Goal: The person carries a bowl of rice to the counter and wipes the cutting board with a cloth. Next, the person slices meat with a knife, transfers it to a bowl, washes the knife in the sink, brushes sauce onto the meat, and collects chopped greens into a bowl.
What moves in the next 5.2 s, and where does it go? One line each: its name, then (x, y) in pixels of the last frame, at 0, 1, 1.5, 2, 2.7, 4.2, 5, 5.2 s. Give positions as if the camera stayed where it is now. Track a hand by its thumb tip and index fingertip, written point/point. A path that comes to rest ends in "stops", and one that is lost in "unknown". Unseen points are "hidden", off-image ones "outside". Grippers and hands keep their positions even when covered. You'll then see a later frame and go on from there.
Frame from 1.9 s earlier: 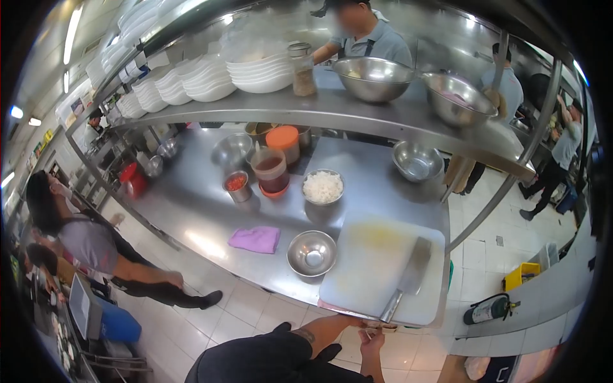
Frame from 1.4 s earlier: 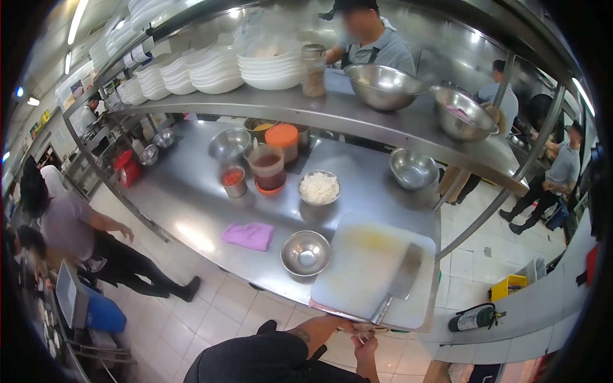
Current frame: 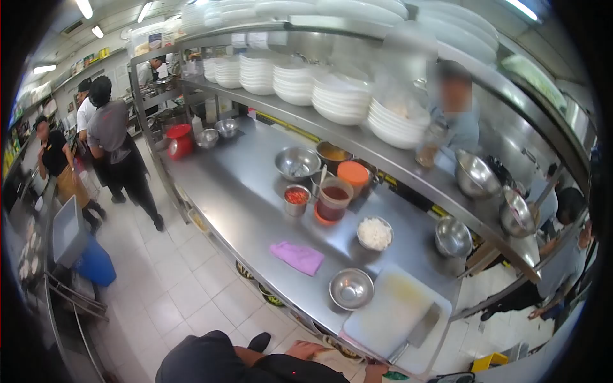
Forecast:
steel cleaver: (420, 331) (420, 331) (420, 331) (420, 331) (420, 331) (394, 329) (381, 336) (383, 337)
piece of pork belly: hidden (193, 320) (191, 305) (238, 301) (395, 327) (383, 334) stops
left hand: (313, 360)/(323, 344) (194, 318)/(186, 317) (194, 303)/(187, 300) (243, 302)/(241, 294) (388, 331)/(406, 317) (379, 329)/(389, 320) (411, 320)/(418, 318) (418, 322)/(425, 319)
right hand: (386, 354)/(383, 349) (345, 343)/(359, 337) (349, 351)/(361, 344) (379, 354)/(375, 349) (378, 358)/(372, 350) (385, 354)/(393, 349) (373, 350)/(378, 351) (375, 350)/(380, 351)

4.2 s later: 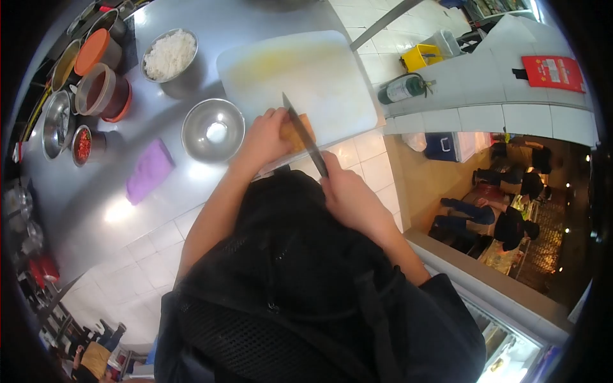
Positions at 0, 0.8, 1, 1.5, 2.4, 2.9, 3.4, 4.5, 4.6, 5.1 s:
steel cleaver: (303, 132) (296, 132) (300, 130) (313, 106) (297, 110) (305, 121) (298, 115) (279, 118) (279, 114) (285, 114)
left hand: (287, 138)/(284, 117) (309, 92)/(316, 82) (320, 87)/(324, 76) (292, 124)/(291, 114) (298, 125)/(295, 117) (299, 125)/(295, 117) (275, 137)/(274, 122) (281, 139)/(277, 124) stops
right hand: (327, 180)/(329, 161) (306, 159)/(312, 153) (309, 156)/(314, 149) (335, 146)/(337, 136) (317, 156)/(317, 145) (324, 158)/(325, 152) (322, 162)/(323, 139) (299, 165)/(301, 155) (298, 160)/(300, 150) (299, 149)/(301, 136)

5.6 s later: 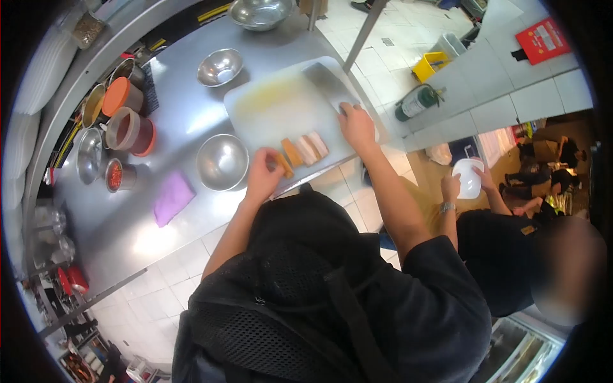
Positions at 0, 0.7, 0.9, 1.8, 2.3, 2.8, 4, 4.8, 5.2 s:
steel cleaver: (331, 89) (326, 90) (326, 90) (318, 90) (167, 184) (126, 235) (327, 128) (225, 113) (224, 123)
piece of pork belly: (300, 152) (291, 153) (290, 145) (134, 222) stops
small steel bowl: (222, 162) (222, 162) (222, 162) (134, 222) stops
purple cloth: (173, 197) (173, 197) (173, 197) (173, 197) (173, 197) (177, 190) (320, 159) (296, 157) (282, 134)
left hand: (278, 164)/(274, 151) (271, 159)/(273, 155) (238, 167)/(231, 163) (140, 229)/(142, 225) (211, 194)/(210, 186) (154, 268)/(158, 260) (296, 173)/(299, 172) (214, 166)/(221, 159) (214, 175)/(220, 169)
right hand: (342, 113)/(344, 101) (291, 161)/(290, 130) (288, 150)/(287, 121) (333, 125)/(329, 104) (213, 210)/(200, 192) (178, 209)/(162, 211) (339, 128)/(322, 121) (315, 171)/(302, 165) (293, 142)/(280, 138)

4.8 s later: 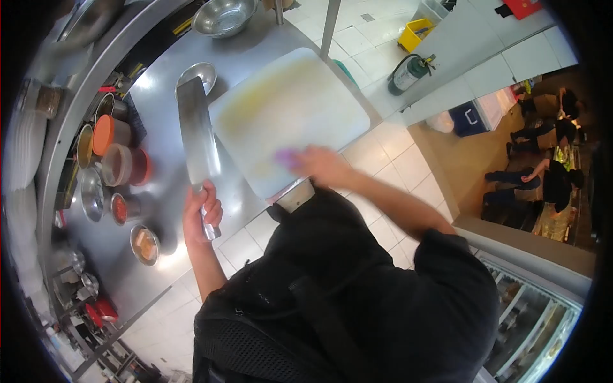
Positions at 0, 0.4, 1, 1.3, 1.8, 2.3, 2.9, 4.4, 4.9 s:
steel cleaver: (198, 139) (200, 149) (222, 120) (220, 124) (207, 96) (224, 106) (270, 97) (225, 234) (255, 360)
purple cloth: (288, 158) (269, 138) (242, 139) (248, 113) (259, 73) (280, 142) (361, 102) (308, 114) (238, 206)
left hand: (203, 189)/(208, 181) (204, 199)/(209, 191) (219, 175)/(225, 169) (227, 187)/(233, 182) (215, 160)/(220, 154) (227, 165)/(231, 160) (269, 154)/(273, 152) (261, 249)/(258, 245) (284, 352)/(281, 349)
right hand: (307, 171)/(294, 167) (279, 147)/(264, 146) (254, 142)/(242, 139) (374, 70)/(376, 67) (270, 80)/(262, 68) (311, 152)/(291, 146) (375, 103)/(362, 99) (308, 131)/(299, 114) (244, 215)/(230, 216)

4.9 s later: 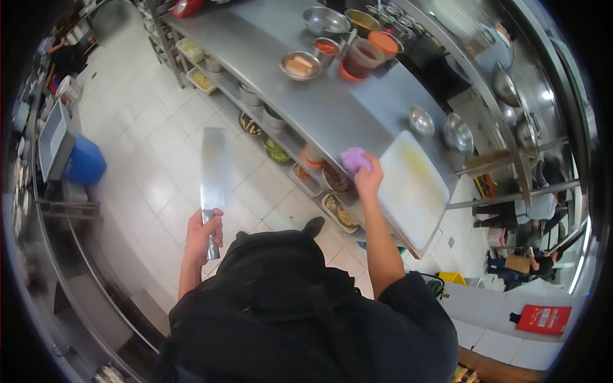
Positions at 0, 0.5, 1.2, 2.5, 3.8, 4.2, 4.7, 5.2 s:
steel cleaver: (214, 175) (111, 237) (32, 236) (65, 334) (59, 338) (62, 340) stops
purple cloth: (354, 160) (360, 146) hidden hidden hidden hidden hidden hidden
blue sponge: hidden hidden outside outside (65, 348) (71, 337) (71, 337) (78, 346)
left hand: (219, 216)/(220, 211) (130, 267)/(131, 263) (49, 259)/(43, 259) (59, 341)/(62, 338) (65, 350)/(64, 347) (68, 340)/(70, 338) (73, 344)/(72, 339) (74, 349)/(77, 348)
right hand: (362, 166)/(361, 154) (344, 146)/(356, 139) (41, 251)/(42, 251) (68, 336)/(69, 335) (55, 328)/(56, 325) (58, 330)/(59, 328) (56, 327)/(57, 333) (57, 321)/(59, 331)

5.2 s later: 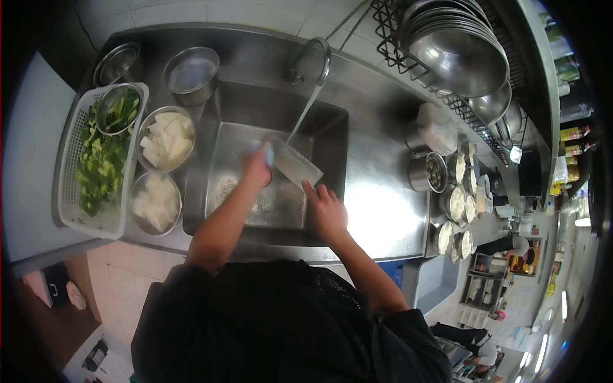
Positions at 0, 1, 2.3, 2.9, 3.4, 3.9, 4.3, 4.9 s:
steel cleaver: (292, 165) (297, 157) (300, 117) (311, 142) (294, 133) (314, 141) (305, 161) (291, 141)
blue sponge: (264, 153) (292, 185) (196, 68) stops
left hand: (270, 139)/(268, 141) (299, 173)/(298, 168) (307, 123)/(306, 129) (305, 119)/(301, 124) (280, 117)/(279, 121) (315, 109)/(307, 118) (322, 94)/(318, 94) (303, 78)/(305, 77)
right hand: (318, 206)/(307, 182) (313, 190)/(311, 194) (318, 159)/(316, 141) (314, 91)/(310, 91) (305, 89)/(312, 100) (311, 168)/(321, 153) (294, 172)/(293, 178) (291, 155)/(290, 162)

